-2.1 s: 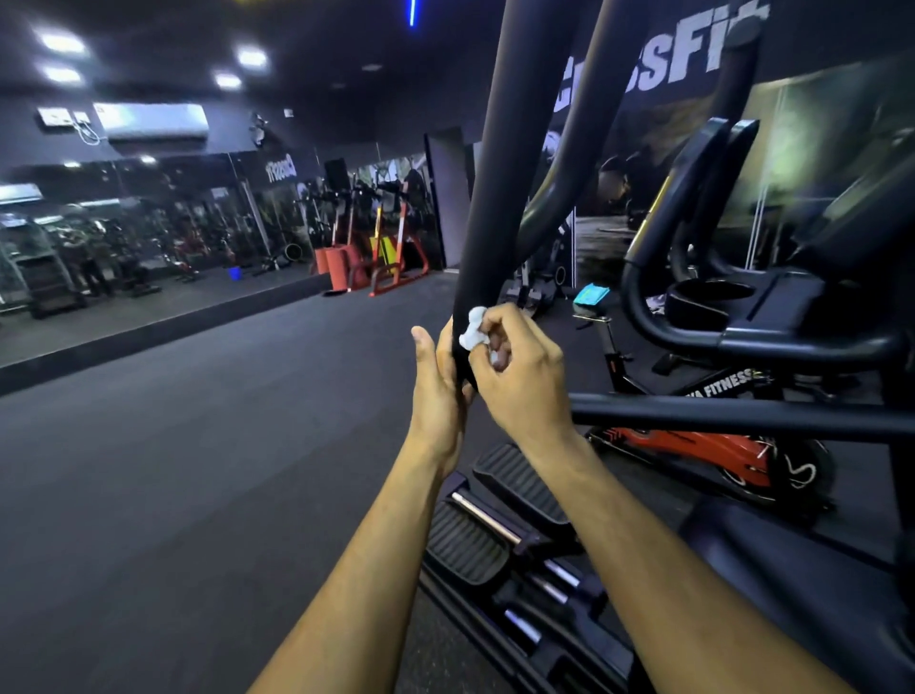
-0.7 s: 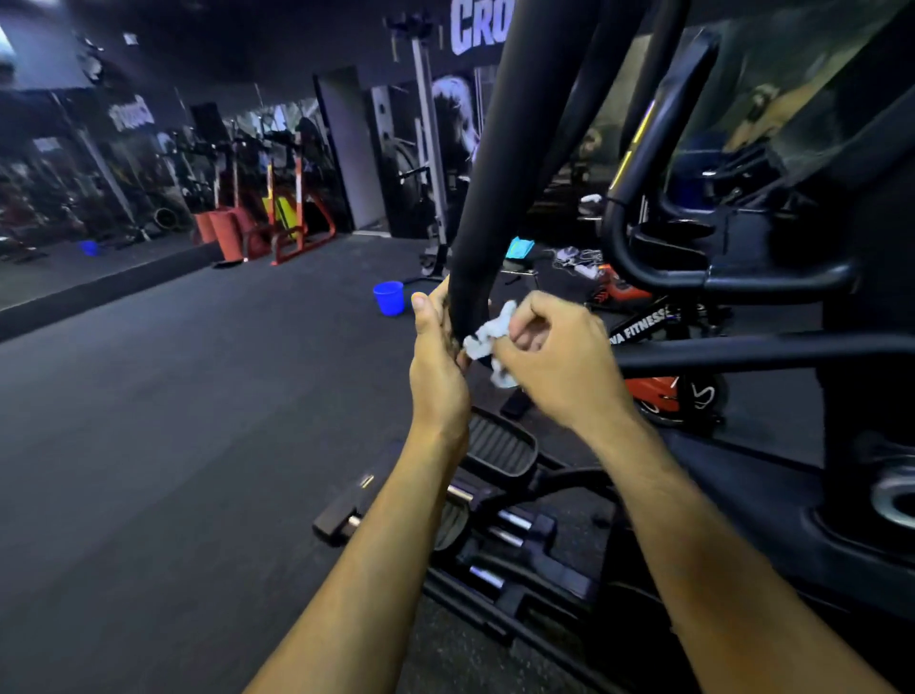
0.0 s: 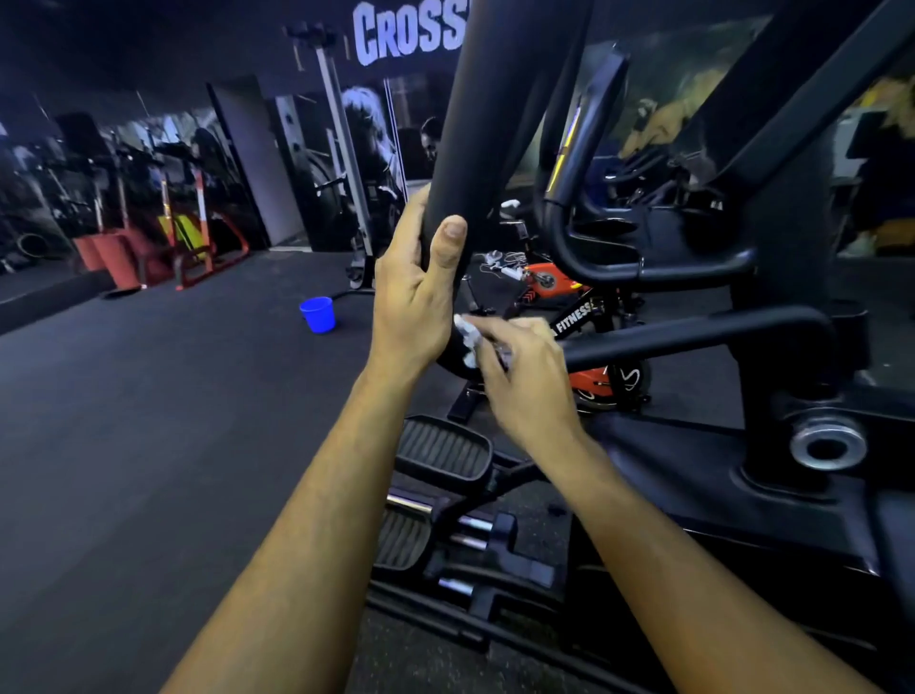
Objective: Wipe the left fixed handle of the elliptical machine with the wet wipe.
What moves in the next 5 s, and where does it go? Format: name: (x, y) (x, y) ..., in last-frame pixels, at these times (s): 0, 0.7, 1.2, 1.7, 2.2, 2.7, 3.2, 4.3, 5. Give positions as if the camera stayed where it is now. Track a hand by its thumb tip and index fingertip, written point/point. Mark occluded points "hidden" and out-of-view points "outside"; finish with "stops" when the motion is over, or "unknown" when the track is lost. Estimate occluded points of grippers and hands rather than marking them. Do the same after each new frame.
crumpled white wet wipe: (469, 338) (466, 318) (463, 292) (463, 305) (480, 328) (495, 348) (538, 341) (608, 328) (676, 317)
left hand: (449, 210)/(457, 191) (440, 212)/(462, 214) (379, 338)/(409, 308) (403, 351)/(413, 324) (456, 393)/(444, 350) (456, 385)/(456, 377) (496, 407)/(493, 352) (569, 375)/(561, 308) (560, 295)/(548, 300)
right hand: (483, 329)/(460, 311) (494, 279)/(442, 293) (488, 264)/(433, 279) (481, 273)/(429, 286) (472, 346)/(446, 347) (501, 337)/(487, 366) (543, 325)/(526, 345) (598, 293)/(585, 341) (665, 275)/(645, 330)

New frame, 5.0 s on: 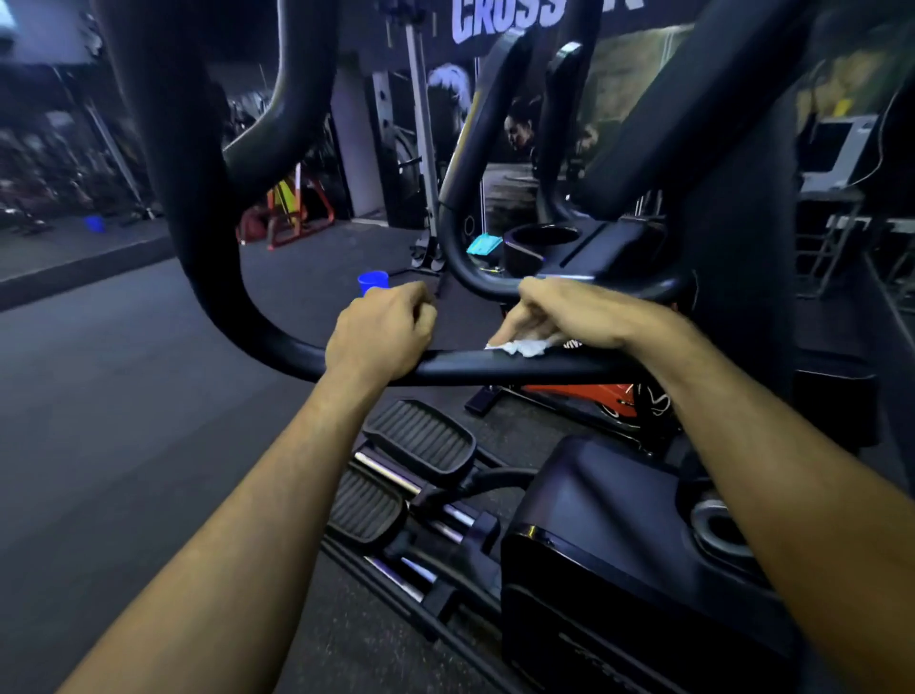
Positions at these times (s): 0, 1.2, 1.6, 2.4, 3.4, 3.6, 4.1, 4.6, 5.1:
crumpled white wet wipe: (523, 346) (672, 345) (712, 363) (756, 426) (734, 391) (733, 368) (684, 359) (642, 346) (608, 346)
left hand: (420, 304)/(417, 308) (604, 316)/(588, 327) (643, 314)/(607, 333) (639, 315)/(601, 329) (631, 306)/(599, 324) (628, 294)/(600, 316) (545, 295)/(528, 312) (508, 318)/(530, 296) (418, 406)/(442, 371)
right hand: (513, 299)/(491, 355) (684, 309)/(632, 356) (732, 340)/(678, 372) (771, 441)/(761, 408) (688, 441)/(749, 389) (688, 414)/(736, 365) (660, 431)/(697, 355) (625, 401)/(647, 338) (587, 402)/(610, 330)

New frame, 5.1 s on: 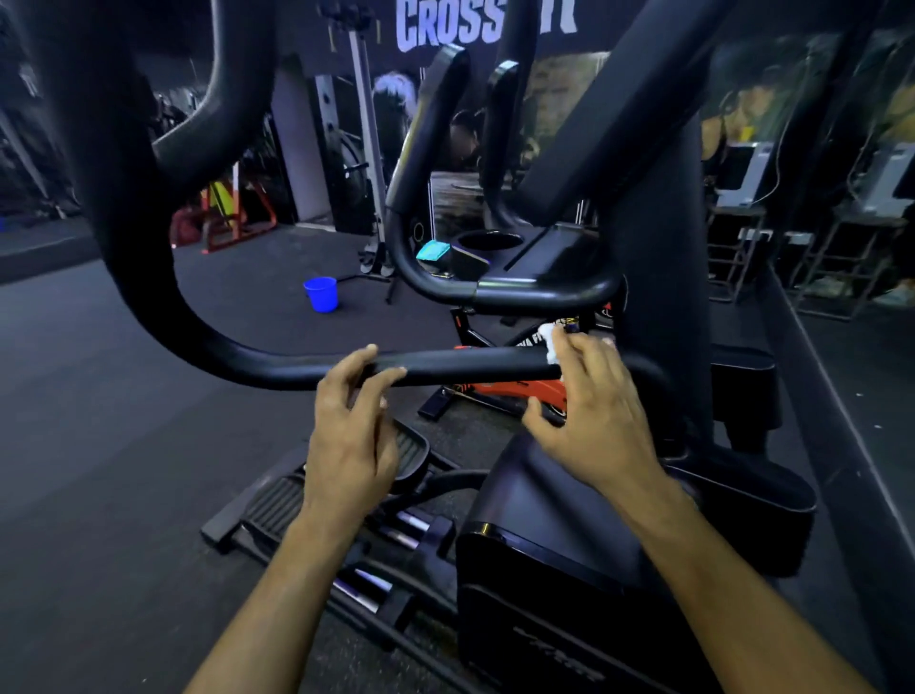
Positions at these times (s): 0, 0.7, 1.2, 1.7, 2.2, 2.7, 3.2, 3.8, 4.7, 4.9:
crumpled white wet wipe: (550, 342) (488, 345) (470, 347) (400, 349) (396, 349) (323, 350) (325, 346) (164, 334) (353, 349) (237, 373)
left hand: (370, 406)/(393, 370) (184, 368)/(155, 353) (153, 297)/(173, 301) (170, 304)/(184, 300) (152, 310)/(204, 302) (133, 310)/(172, 307) (119, 307)/(175, 298) (100, 303)/(151, 278) (146, 349)/(188, 321) (125, 350)/(172, 324)
right hand: (533, 396)/(552, 328) (468, 397)/(494, 332) (459, 405)/(479, 340) (385, 405)/(412, 341) (375, 397)/(404, 337) (300, 401)/(334, 350) (298, 415)/(338, 342) (87, 368)/(185, 281) (368, 375)/(353, 343) (272, 389)/(226, 366)

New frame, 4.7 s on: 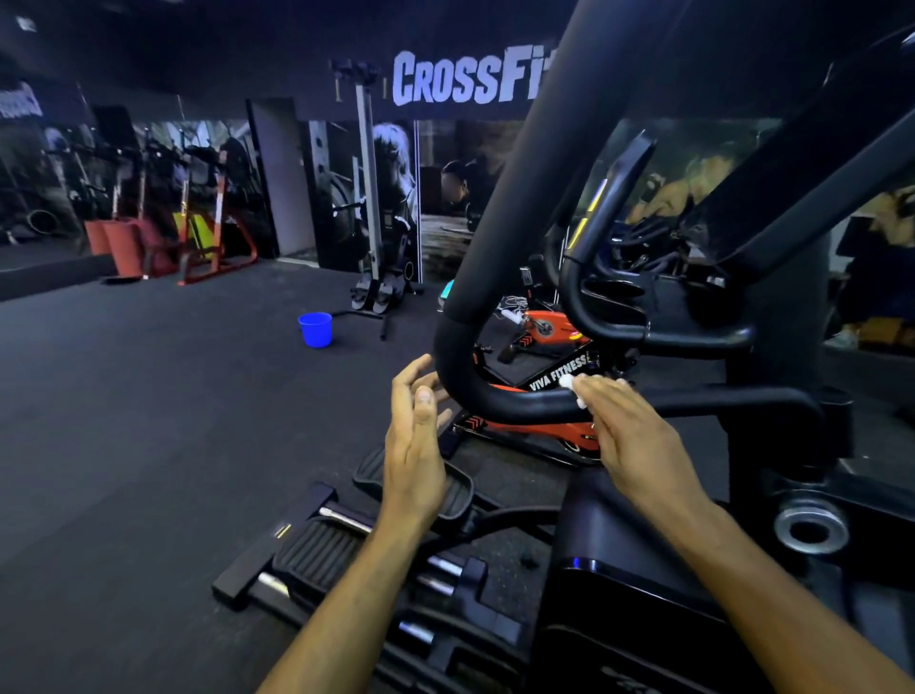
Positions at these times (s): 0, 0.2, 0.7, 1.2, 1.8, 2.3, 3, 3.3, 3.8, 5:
crumpled white wet wipe: (572, 388) (503, 410) (464, 374) (416, 329) (484, 413) (426, 334) (486, 419) (477, 417) (521, 414) (553, 428)
left hand: (422, 387)/(433, 360) (411, 388)/(420, 363) (379, 409)/(391, 381) (355, 409)/(370, 385) (383, 412)/(394, 387) (376, 412)/(388, 390) (375, 403)/(393, 385) (411, 407)/(430, 392) (458, 425)/(487, 451) (500, 427)/(512, 437)
right hand: (591, 412)/(569, 383) (535, 425)/(498, 403) (434, 336)/(450, 337) (458, 335)/(430, 316) (496, 418)/(474, 409) (427, 347)/(437, 344) (492, 427)/(474, 419) (495, 430)/(469, 419) (507, 420)/(513, 417) (559, 433)/(563, 415)

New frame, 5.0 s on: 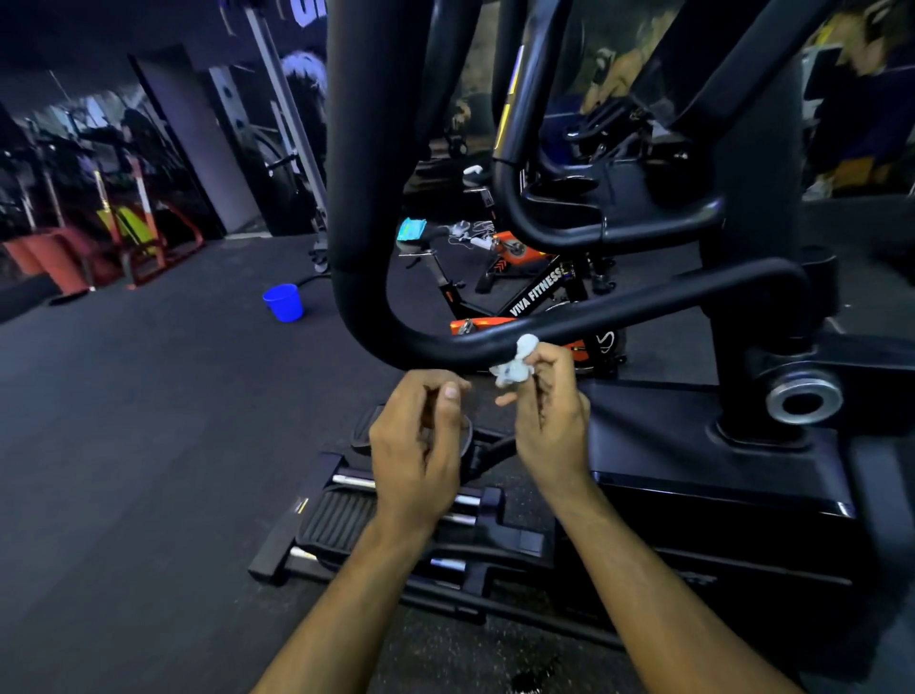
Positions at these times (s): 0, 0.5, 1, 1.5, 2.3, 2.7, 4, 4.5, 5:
crumpled white wet wipe: (515, 363) (521, 357) (554, 352) (591, 336) (637, 319) (675, 308) (744, 287) (805, 306) (820, 299)
left hand: (445, 382)/(465, 388) (468, 367)/(482, 361) (505, 327)/(531, 296) (504, 324)/(519, 309) (557, 292)/(560, 287) (626, 269)/(621, 270) (712, 240)/(680, 255) stops
right hand: (522, 367)/(522, 348) (529, 364)/(525, 344) (569, 356)/(560, 334) (594, 340)/(590, 327) (647, 329)/(646, 308) (680, 321)/(683, 298) (757, 295)/(767, 274) (808, 319)/(814, 301) (829, 293)/(819, 289)

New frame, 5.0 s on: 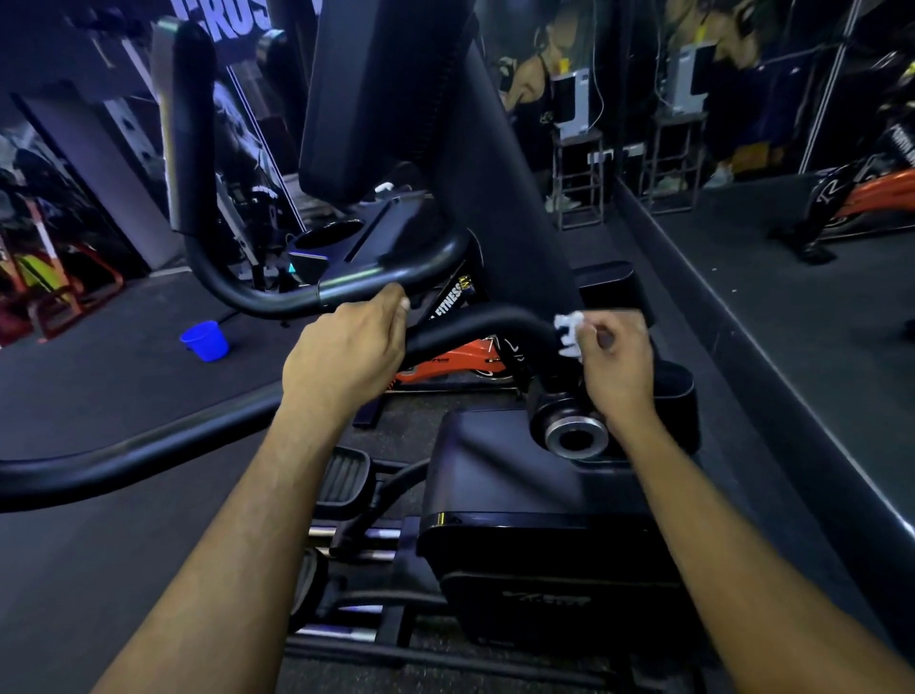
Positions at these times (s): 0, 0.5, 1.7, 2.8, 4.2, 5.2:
crumpled white wet wipe: (569, 333) (532, 360) (536, 357) (537, 350) (516, 337) (459, 350)
left hand: (406, 304)/(393, 314) (407, 305)/(391, 319) (372, 306)/(381, 333) (364, 308)/(370, 341) (302, 345)/(291, 376) (292, 349)/(294, 374)
right hand: (577, 326)/(566, 323) (519, 303)/(522, 367) (506, 300)/(545, 369) (489, 273)/(520, 356) (457, 294)/(506, 344) (409, 386)/(438, 361)

